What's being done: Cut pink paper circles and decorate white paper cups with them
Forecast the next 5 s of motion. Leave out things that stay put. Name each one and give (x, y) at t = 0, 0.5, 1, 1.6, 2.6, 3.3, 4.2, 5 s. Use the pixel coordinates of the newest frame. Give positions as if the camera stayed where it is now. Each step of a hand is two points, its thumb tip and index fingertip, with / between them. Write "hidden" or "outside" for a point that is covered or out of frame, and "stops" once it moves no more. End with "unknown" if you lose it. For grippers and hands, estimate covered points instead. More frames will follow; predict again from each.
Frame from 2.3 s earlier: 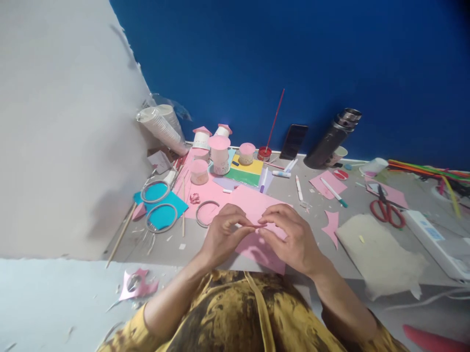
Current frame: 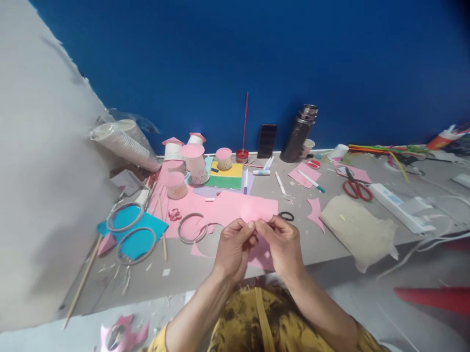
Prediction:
pink paper circle cone: (250, 212) (258, 221) (263, 213) (238, 204) (230, 213) (225, 211) (235, 216) (236, 221)
white and blue glue stick: (261, 173) (261, 173) (261, 173) (260, 171) (249, 213) (247, 227) (279, 224) (262, 221)
left hand: (258, 222)/(254, 230) (262, 230)/(265, 228) (269, 224)/(265, 223) (245, 215)/(242, 214) (228, 220)/(229, 221) (233, 225)/(232, 223) (231, 223)/(227, 220) (235, 225)/(233, 222)
right hand: (256, 221)/(257, 230) (267, 223)/(267, 225) (272, 221)/(275, 205) (265, 173)/(266, 170) (259, 215)/(254, 209) (248, 232)/(245, 226) (281, 208)/(277, 210) (263, 224)/(263, 217)

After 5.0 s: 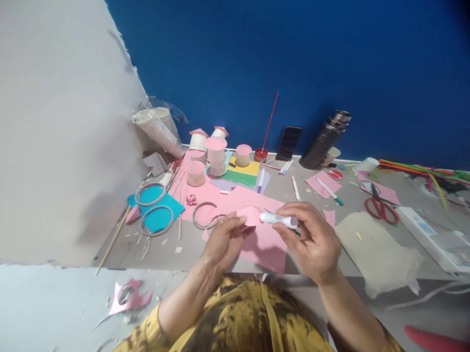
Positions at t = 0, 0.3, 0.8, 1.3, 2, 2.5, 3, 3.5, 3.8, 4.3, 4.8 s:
pink paper circle cone: (249, 216) (248, 217) (248, 217) (250, 219) (254, 221) (256, 219) (251, 212) (255, 213) (257, 214) (259, 213) (263, 214)
white and blue glue stick: (278, 220) (274, 226) (271, 230) (271, 233) (278, 230) (298, 221) (275, 240) (275, 244) (277, 247) (286, 246) (286, 252)
left hand: (248, 219)/(246, 216) (253, 221)/(251, 221) (252, 222)/(244, 227) (252, 223)/(242, 232) (259, 228)/(248, 236) (253, 222)/(250, 221) (257, 218)/(253, 220) (260, 217)/(258, 218) (259, 217)/(261, 217) (262, 218)/(264, 215) (270, 223)/(269, 223)
right hand: (277, 224)/(279, 217) (272, 230)/(273, 223) (269, 237)/(267, 230) (272, 241)/(268, 237) (273, 234)/(271, 227) (306, 207)/(301, 208) (259, 218)/(259, 217) (257, 222)/(260, 223) (260, 222)/(261, 226) (270, 217)/(277, 231) (270, 222)/(274, 234)

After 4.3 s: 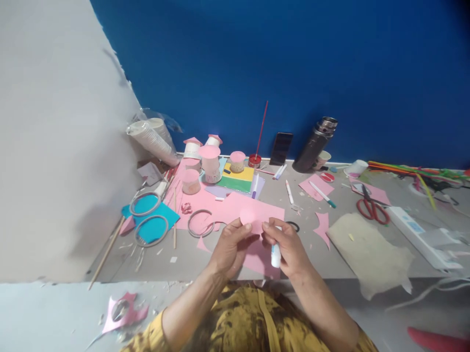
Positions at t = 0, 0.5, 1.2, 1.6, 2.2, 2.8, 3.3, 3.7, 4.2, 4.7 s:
pink paper circle cone: (252, 219) (255, 219) (245, 193) (243, 192) (245, 193) (253, 200) (251, 200) (256, 196) (253, 197) (250, 200)
white and blue glue stick: (276, 251) (274, 256) (312, 176) (299, 170) (293, 175) stops
left hand: (254, 224)/(256, 221) (261, 229)/(261, 228) (250, 199)/(244, 203) (245, 198)/(242, 203) (248, 196)/(242, 204) (254, 202)/(251, 208) (254, 203)/(248, 209) (253, 200)/(248, 206) (246, 194)/(250, 201) (256, 203)/(258, 200)
right hand: (262, 223)/(269, 237) (262, 228)/(267, 239) (313, 173)/(314, 178) (298, 168)/(297, 169) (290, 180)/(292, 177) (260, 198)/(259, 203) (259, 199)/(257, 204) (262, 195)/(259, 196) (260, 197)/(259, 201) (257, 202)/(256, 206)

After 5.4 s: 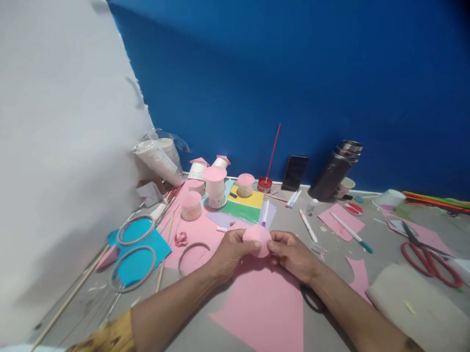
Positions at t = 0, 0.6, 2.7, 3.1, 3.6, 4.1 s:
pink paper circle cone: (257, 241) (265, 233) (276, 233) stops
left hand: (265, 246)/(265, 245) (257, 234)/(252, 241) unknown
right hand: (267, 244)/(266, 248) (275, 234)/(278, 240) (290, 223)/(285, 223) (288, 223)/(284, 223) (286, 225)/(283, 226) (283, 227)/(280, 230)

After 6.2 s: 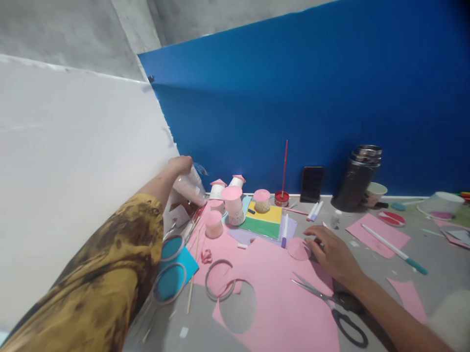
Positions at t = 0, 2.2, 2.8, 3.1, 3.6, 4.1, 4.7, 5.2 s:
white paper cup: hidden hidden (187, 164) (214, 153) (295, 239) (302, 242) (291, 237) (285, 249)
white paper cup: hidden hidden hidden hidden hidden (292, 234) (212, 304) (210, 333)
white paper cup: hidden hidden hidden hidden hidden (274, 219) (225, 223) (216, 282)
left hand: (195, 169)/(191, 165) (199, 168)/(195, 165) (191, 153)/(179, 148) (202, 151)/(195, 142) (280, 235)/(276, 224) (261, 227)/(270, 229) (207, 236)/(210, 241) (201, 326)/(202, 290)
right hand: (309, 238)/(305, 236) (306, 241)/(302, 241) (304, 243)/(301, 244) (301, 245)/(299, 236) (298, 256)/(292, 233) (298, 255)/(291, 232) (296, 258)/(291, 234) (291, 267)/(286, 247)

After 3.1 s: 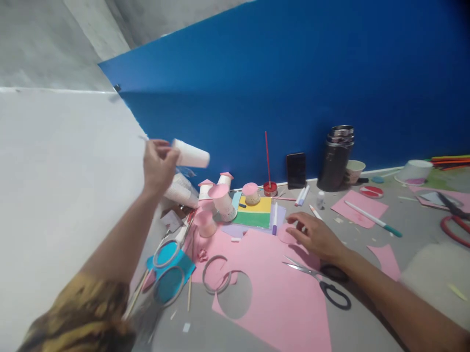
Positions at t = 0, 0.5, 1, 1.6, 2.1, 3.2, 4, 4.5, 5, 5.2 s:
white paper cup: (192, 154) (279, 225) (288, 227) (278, 224) (274, 236) (272, 251) (273, 254) (271, 260) (266, 260) (267, 263)
white paper cup: hidden hidden (270, 220) (201, 296) (200, 322) hidden (250, 253) (245, 264) (240, 265) (178, 244)
white paper cup: hidden hidden (251, 210) (207, 221) (208, 277) hidden (242, 256) (231, 263) (218, 269) (160, 252)
left hand: (179, 154)/(172, 147) (263, 224)/(260, 214) (239, 219)/(249, 219) (190, 236)/(194, 240) (195, 318)/(196, 286) unknown
right hand: (288, 229)/(286, 222) (282, 240)/(277, 220) (285, 239)/(277, 219) (284, 242)/(278, 221) (281, 252)/(276, 234) (277, 277)/(260, 238) (276, 268)/(260, 236) (272, 274)/(257, 243) (272, 278)/(259, 244) (277, 268)/(264, 248)

